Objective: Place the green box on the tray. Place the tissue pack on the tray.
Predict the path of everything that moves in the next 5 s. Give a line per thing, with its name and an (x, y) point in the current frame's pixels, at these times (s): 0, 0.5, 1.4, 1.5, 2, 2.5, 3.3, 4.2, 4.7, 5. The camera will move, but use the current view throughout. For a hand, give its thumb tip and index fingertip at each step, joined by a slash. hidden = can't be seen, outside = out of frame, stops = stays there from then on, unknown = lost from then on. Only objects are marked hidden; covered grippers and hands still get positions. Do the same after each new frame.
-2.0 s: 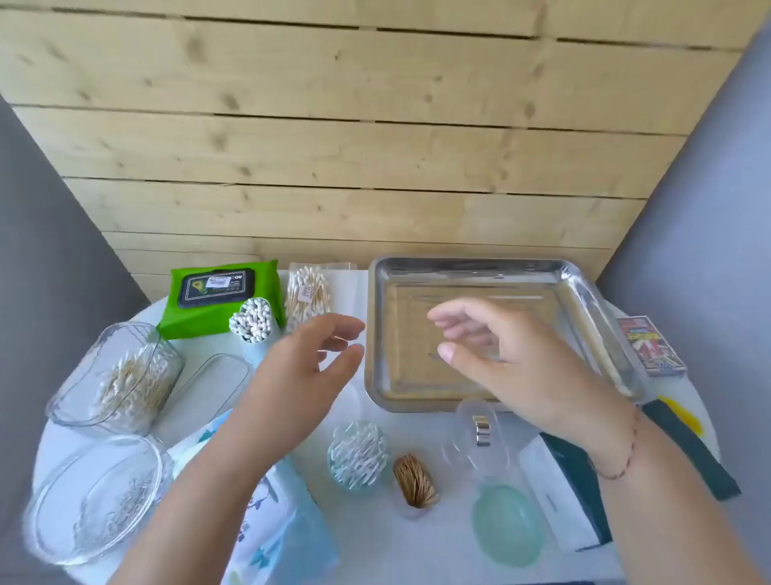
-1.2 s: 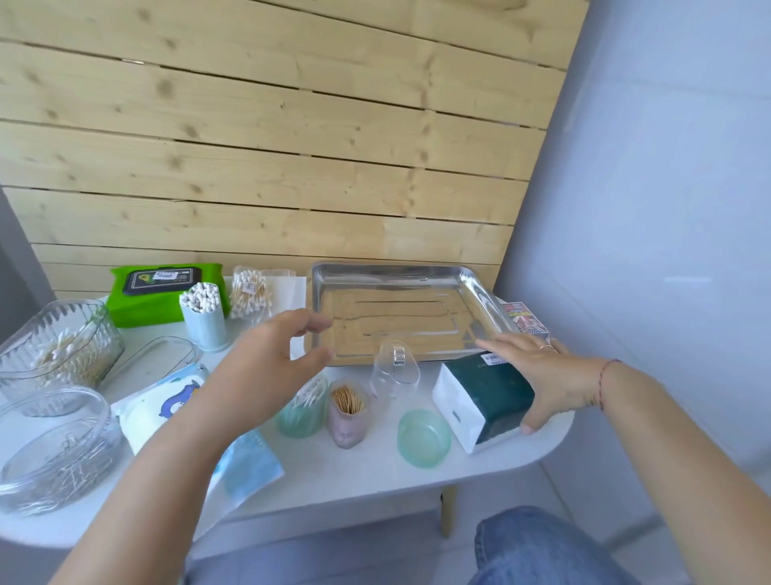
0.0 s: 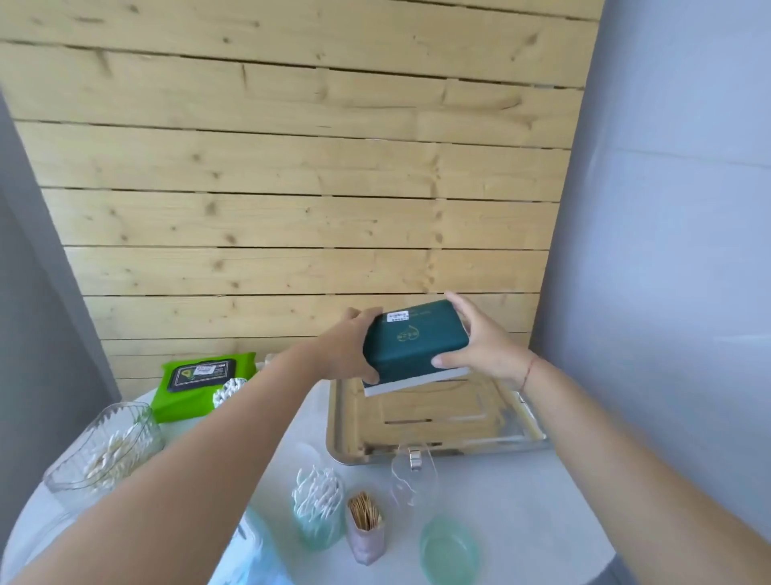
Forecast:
dark green box: (414, 345) (387, 358) stops
white and blue tissue pack: (251, 557) (251, 557) (251, 557) (251, 557) (251, 557) (231, 562) (235, 580) (389, 398) (384, 407) (383, 406)
left hand: (379, 378)/(384, 308) (355, 381)/(364, 332) (329, 528)/(316, 420) (325, 559)/(315, 436) (285, 519)/(253, 438) (213, 470)/(213, 470) (221, 468)/(213, 489) (364, 361)/(366, 381) (369, 363)/(366, 372) (350, 367)/(351, 374)
right hand: (432, 362)/(442, 291) (394, 377)/(416, 329) (429, 492)/(438, 438) (421, 524)/(436, 454) (432, 532)/(451, 480) outside outside (437, 395)/(431, 392) (436, 391)/(432, 400) (438, 387)/(443, 386)

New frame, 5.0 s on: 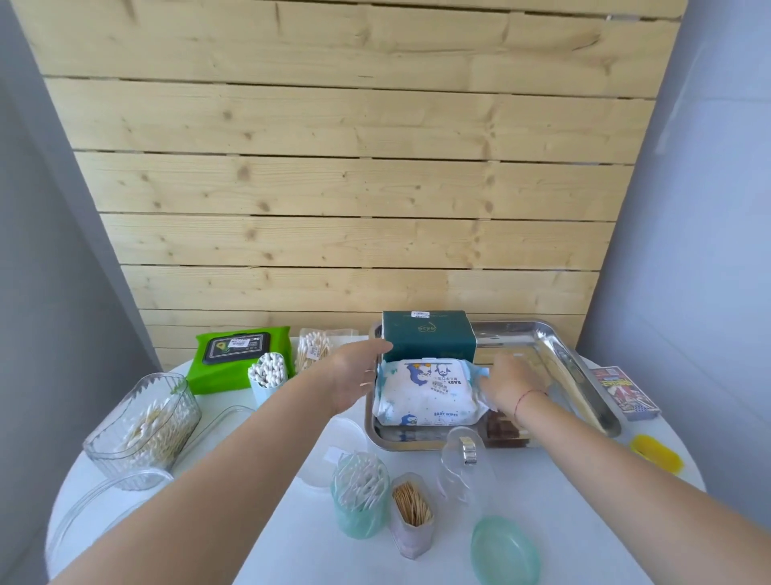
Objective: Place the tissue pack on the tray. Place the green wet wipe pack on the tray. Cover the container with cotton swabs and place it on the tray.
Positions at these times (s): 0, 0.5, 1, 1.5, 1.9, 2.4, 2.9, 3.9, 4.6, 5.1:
white and blue tissue pack: (430, 392) (434, 411) stops
bright green wet wipe pack: (237, 357) (237, 357) (228, 357) (201, 309) (269, 221) (435, 353) (435, 361) (403, 424) stops
green cotton swab container: (360, 495) (360, 495) (360, 495) (360, 495) (360, 495) (360, 495) (360, 495) (360, 495) (356, 483) (337, 467)
round translucent green lid: (505, 552) (505, 552) (505, 552) (505, 552) (505, 552) (505, 552) (505, 552) (505, 552) (514, 542) (416, 474)
left hand: (394, 347)/(393, 355) (188, 322)/(185, 321) (226, 344)/(218, 355) (203, 298)/(200, 313) (273, 212)/(272, 231) (412, 333)/(402, 354) (406, 344)/(400, 364) (360, 552)/(334, 439) (374, 518)/(346, 452) (374, 519)/(336, 412)
right hand: (487, 373)/(493, 371) (283, 307)/(299, 318) (239, 379)/(241, 334) (221, 335)/(219, 292) (302, 241)/(341, 180) (447, 338)/(450, 347) (448, 348)/(455, 353) outside/(502, 470) (498, 583)/(503, 503) (397, 533)/(397, 422)

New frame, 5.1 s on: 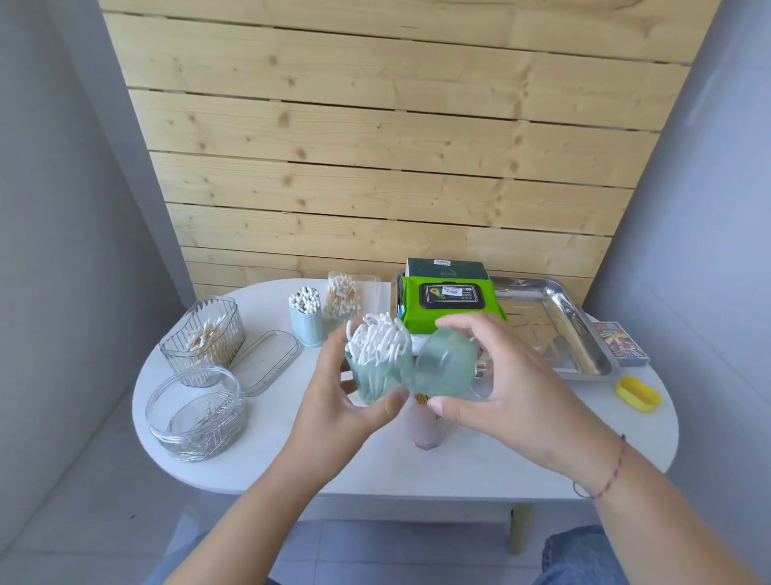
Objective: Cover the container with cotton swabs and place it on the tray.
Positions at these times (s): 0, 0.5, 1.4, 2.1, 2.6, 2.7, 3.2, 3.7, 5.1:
green cotton swab container: (379, 359) (404, 387) (411, 387) (418, 355) (420, 349) (423, 348) (455, 307) (540, 281) (499, 286)
round translucent green lid: (445, 363) (420, 351) (427, 345) (427, 325) (428, 318) (432, 318) (461, 269) (551, 255) (501, 273)
left hand: (409, 394)/(379, 320) (429, 410)/(412, 339) (432, 403)/(426, 332) (460, 378)/(423, 315) (458, 369)/(438, 321) (458, 372)/(440, 321) (484, 300)/(458, 268) (539, 275)/(543, 274) (381, 231)/(404, 219)
right hand: (428, 402)/(432, 324) (399, 378)/(396, 304) (405, 364)/(401, 299) (412, 323)/(401, 289) (411, 324)/(391, 289) (413, 323)/(394, 290) (497, 261)/(450, 264) (556, 251)/(538, 259) (508, 211)/(521, 201)

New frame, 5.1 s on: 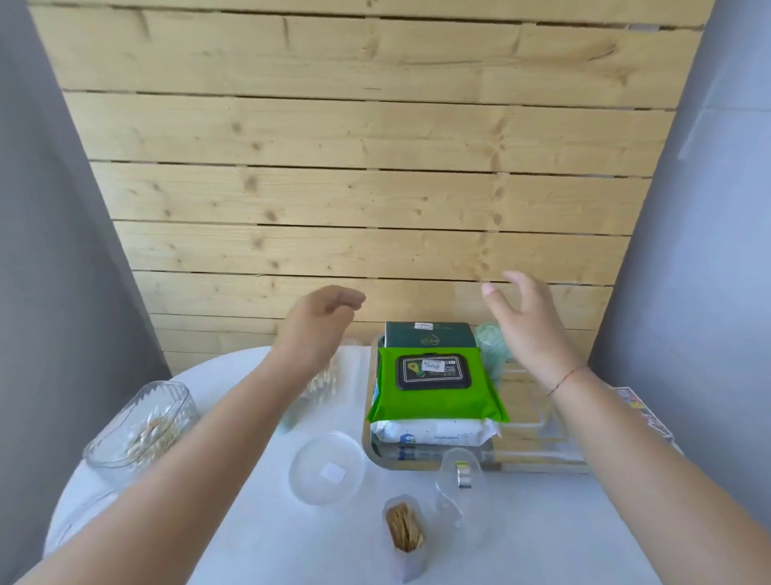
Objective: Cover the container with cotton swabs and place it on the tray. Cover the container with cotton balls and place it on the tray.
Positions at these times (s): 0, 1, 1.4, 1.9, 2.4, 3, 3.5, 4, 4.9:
light blue cotton bud container: (289, 417) (289, 417) (271, 391) (288, 384) (335, 423) (360, 442) (351, 423) (472, 388) (532, 352)
clear cover with silver knob: (461, 487) (476, 472) (495, 451) (491, 424) (362, 424) (368, 387) (356, 397) (483, 361) (535, 335)
left hand: (342, 310)/(368, 294) (311, 461)/(272, 405) (290, 413)/(242, 373) (327, 406)/(296, 377) (371, 461)/(345, 407) (406, 488)/(354, 405) (380, 479)/(357, 402) (478, 416)/(478, 374) (515, 324)/(524, 315)
right hand: (487, 281)/(504, 266) (443, 517)/(449, 443) (463, 487)/(482, 423) (459, 445)/(489, 378) (298, 507)/(344, 371) (321, 444)/(342, 333) (322, 453)/(351, 359) (479, 398)/(466, 368) (530, 364)/(526, 336)

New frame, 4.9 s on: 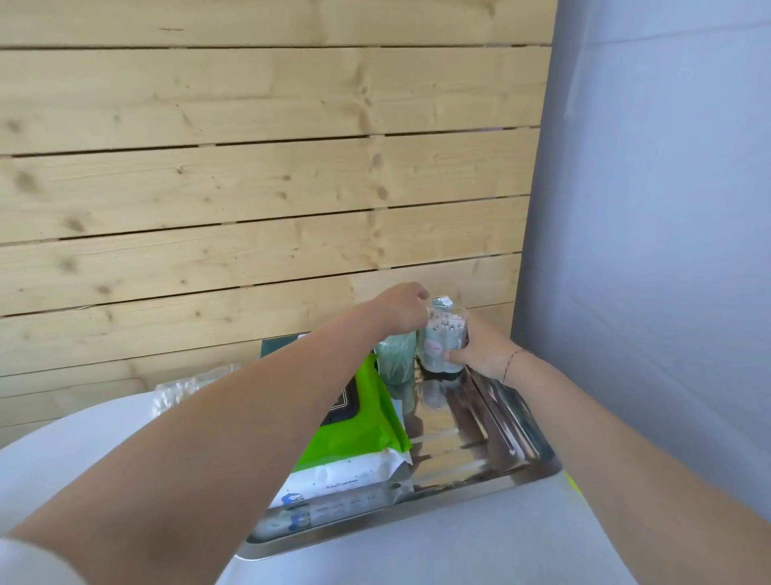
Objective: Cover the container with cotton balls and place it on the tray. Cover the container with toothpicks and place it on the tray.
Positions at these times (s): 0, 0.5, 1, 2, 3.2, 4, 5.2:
yellow lid with pink decoration: (572, 482) hidden hidden (586, 477) outside outside outside
left hand: (417, 314)/(428, 301) (401, 316)/(411, 323) (316, 320)/(341, 287) outside outside/(312, 553) outside outside
right hand: (443, 357)/(435, 324) (446, 349)/(451, 315) (471, 336)/(482, 291) (559, 507)/(595, 440) outside/(326, 567) outside/(251, 540) outside

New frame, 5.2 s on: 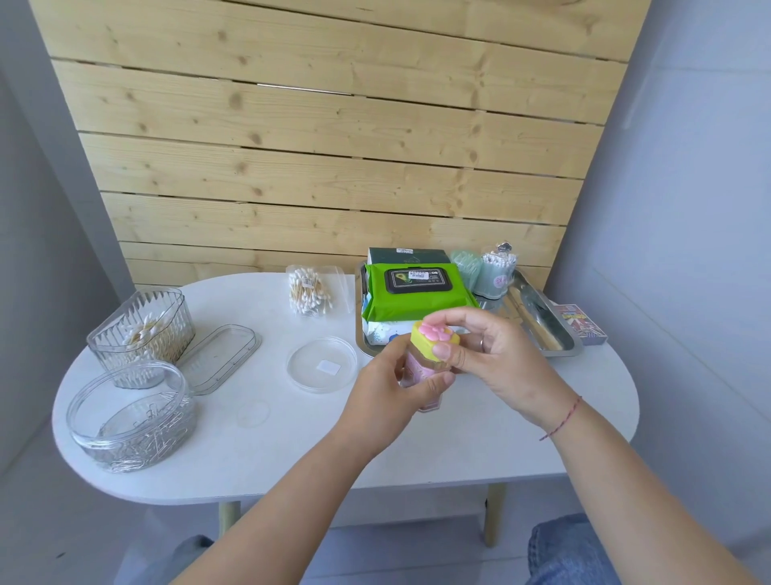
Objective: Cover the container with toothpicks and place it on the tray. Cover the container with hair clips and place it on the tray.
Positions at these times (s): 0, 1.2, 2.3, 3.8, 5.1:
pink toothpick container: (424, 372) (412, 354) (451, 359) (473, 290) (473, 290)
yellow lid with pink decoration: (434, 339) (417, 328) (454, 332) (473, 275) (473, 275)
left hand: (452, 372)/(441, 345) (440, 356)/(419, 330) (447, 318)/(462, 338) (459, 239)/(468, 247) (105, 422)/(47, 356)
right hand: (434, 347)/(424, 325) (425, 335)/(417, 309) (450, 357)/(443, 337) (521, 284)/(514, 274) (311, 396)/(304, 328)

